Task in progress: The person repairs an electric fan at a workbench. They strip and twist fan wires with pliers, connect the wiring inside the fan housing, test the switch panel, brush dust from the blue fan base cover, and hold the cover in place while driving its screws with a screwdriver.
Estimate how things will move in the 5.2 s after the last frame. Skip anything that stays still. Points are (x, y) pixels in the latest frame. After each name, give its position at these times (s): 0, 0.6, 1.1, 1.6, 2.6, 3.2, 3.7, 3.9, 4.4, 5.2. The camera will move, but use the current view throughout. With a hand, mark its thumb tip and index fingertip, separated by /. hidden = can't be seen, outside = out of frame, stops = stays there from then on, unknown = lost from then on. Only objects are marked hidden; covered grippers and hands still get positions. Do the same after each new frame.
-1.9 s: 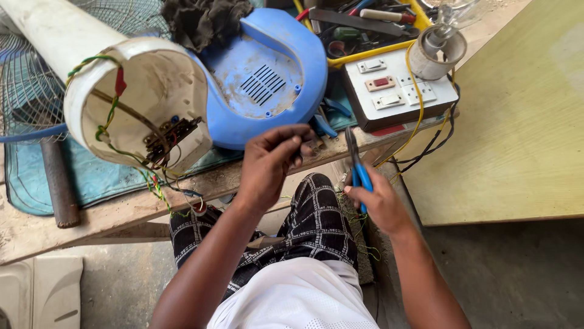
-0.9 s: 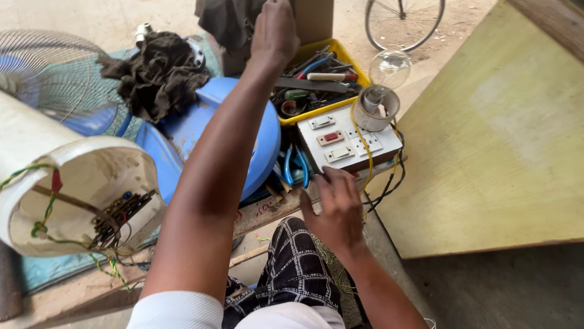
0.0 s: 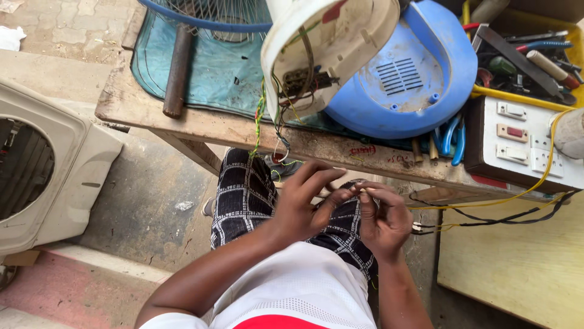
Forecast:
thin fan switch wires: (297, 96) (295, 97) (302, 94) (315, 97) (316, 100) (331, 104) (333, 79) (332, 79) (308, 96) (302, 108)
left hand: (345, 192)/(343, 177) (307, 143)/(308, 134) (308, 138)/(314, 124) (316, 128)/(330, 119) (318, 129)/(334, 119) (328, 124)/(341, 102) (322, 96)/(331, 83) (319, 103)/(333, 82) (304, 120)/(306, 109) (325, 85)/(319, 82)
right hand: (363, 196)/(370, 191) (368, 177)/(371, 168) (376, 173)/(381, 164) (371, 143)/(376, 135) (346, 130)/(346, 120) (356, 119)/(356, 111) (366, 80)/(378, 69) (351, 78)/(357, 72) (330, 101)/(327, 97) (325, 94)/(323, 86)

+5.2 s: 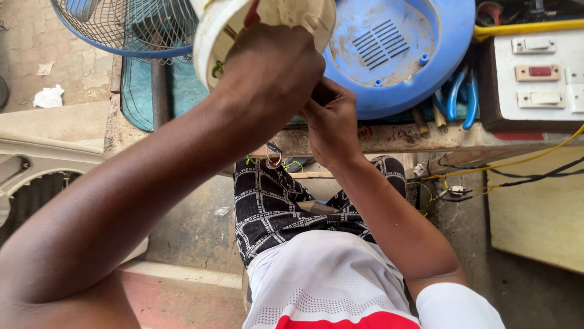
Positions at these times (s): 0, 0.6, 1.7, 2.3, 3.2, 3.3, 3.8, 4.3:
left hand: (289, 82)/(282, 79) (279, 80)/(280, 69) (272, 80)/(273, 67) (287, 82)/(275, 72) (281, 73)/(278, 58) (280, 74)/(280, 60) (280, 74)/(282, 55) (277, 73)/(286, 62)
right hand: (292, 90)/(289, 82) (291, 87)/(309, 84) (291, 84)/(306, 81) (287, 82)/(302, 80) (297, 78)/(320, 70) (297, 78)/(319, 70) (298, 78)/(323, 72) (298, 70)/(315, 63)

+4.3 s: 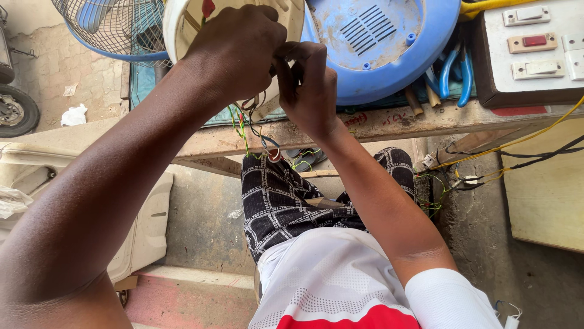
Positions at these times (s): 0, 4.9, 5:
right hand: (278, 58)/(292, 48) (251, 70)/(286, 55) (249, 70)/(284, 53)

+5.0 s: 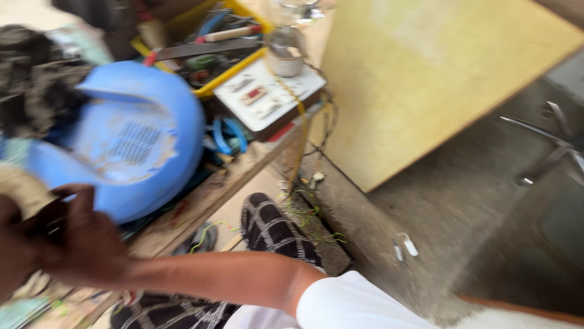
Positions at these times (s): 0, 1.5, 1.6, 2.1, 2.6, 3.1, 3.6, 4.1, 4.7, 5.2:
thin fan switch wires: hidden (71, 206) (71, 206) hidden hidden hidden hidden (71, 262) (73, 266) (65, 257)
left hand: (53, 232)/(32, 230) (32, 232)/(27, 225) (45, 232)/(29, 225) (70, 195)/(74, 194) (68, 208)/(68, 211) (61, 220)/(57, 222) (51, 229)/(56, 226) (55, 225)/(51, 228) (49, 236)/(50, 223) (88, 207)/(69, 202)
right hand: (20, 240)/(58, 201) (64, 208)/(65, 187) (83, 202)/(92, 184) (217, 216)/(225, 197) (273, 220)/(280, 205) (277, 222)/(284, 209) (281, 223)/(286, 210) (283, 221)/(287, 211) (256, 172)/(261, 164) (227, 163)/(232, 155)

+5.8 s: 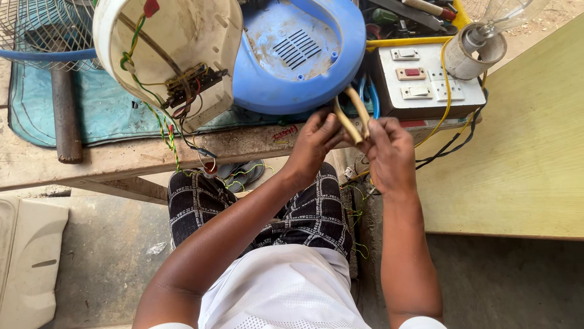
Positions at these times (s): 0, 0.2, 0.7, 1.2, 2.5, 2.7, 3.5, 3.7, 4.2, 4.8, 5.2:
yellow-handled combination pliers: (352, 116) (355, 137) (365, 176) (323, 152) (256, 55) (245, 52) (246, 51) (302, 64) (392, 119) (352, 63) (345, 90)
thin fan switch wires: (185, 101) (185, 101) (185, 101) (185, 101) (185, 101) (185, 101) (185, 101) (185, 101) (185, 101) (185, 101) (195, 62)
left hand: (332, 113)/(342, 107) (317, 108)/(333, 107) (308, 130)/(326, 127) (246, 201)/(249, 191) (187, 198)/(191, 190) (186, 196)/(189, 188) (183, 190)/(184, 183) (184, 194)/(185, 186) (209, 205)/(210, 194) (188, 166)/(174, 153) (168, 97)/(158, 59)
right hand: (374, 122)/(367, 129) (375, 169)/(365, 158) (364, 227)/(358, 193) (337, 179)/(322, 163) (270, 54)/(262, 48) (248, 43)/(248, 25) (260, 53)/(256, 4) (328, 87)/(310, 14) (392, 153)/(387, 122) (335, 81)/(347, 74) (204, 74)/(175, 59)

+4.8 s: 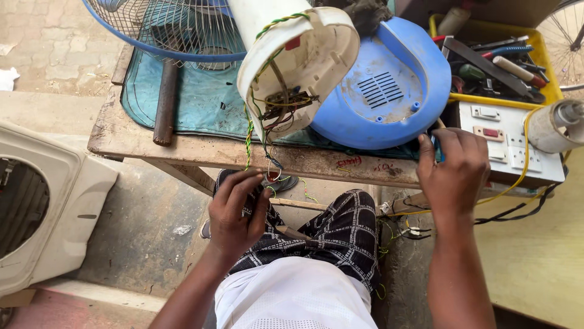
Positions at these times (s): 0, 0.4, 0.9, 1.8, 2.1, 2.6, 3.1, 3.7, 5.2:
yellow-handled combination pliers: (441, 126) (431, 152) stops
thin fan switch wires: (281, 111) (290, 90) hidden hidden hidden hidden hidden hidden (284, 111)
left hand: (269, 188)/(262, 175) (274, 128)/(280, 98) (288, 104)/(287, 99) (290, 100)/(290, 101) (290, 104)/(288, 104) (285, 105)/(284, 103) (268, 117)/(282, 104) (270, 117)/(282, 104) (242, 196)/(228, 184)
right hand: (418, 137)/(432, 134) (309, 114)/(293, 100) unknown

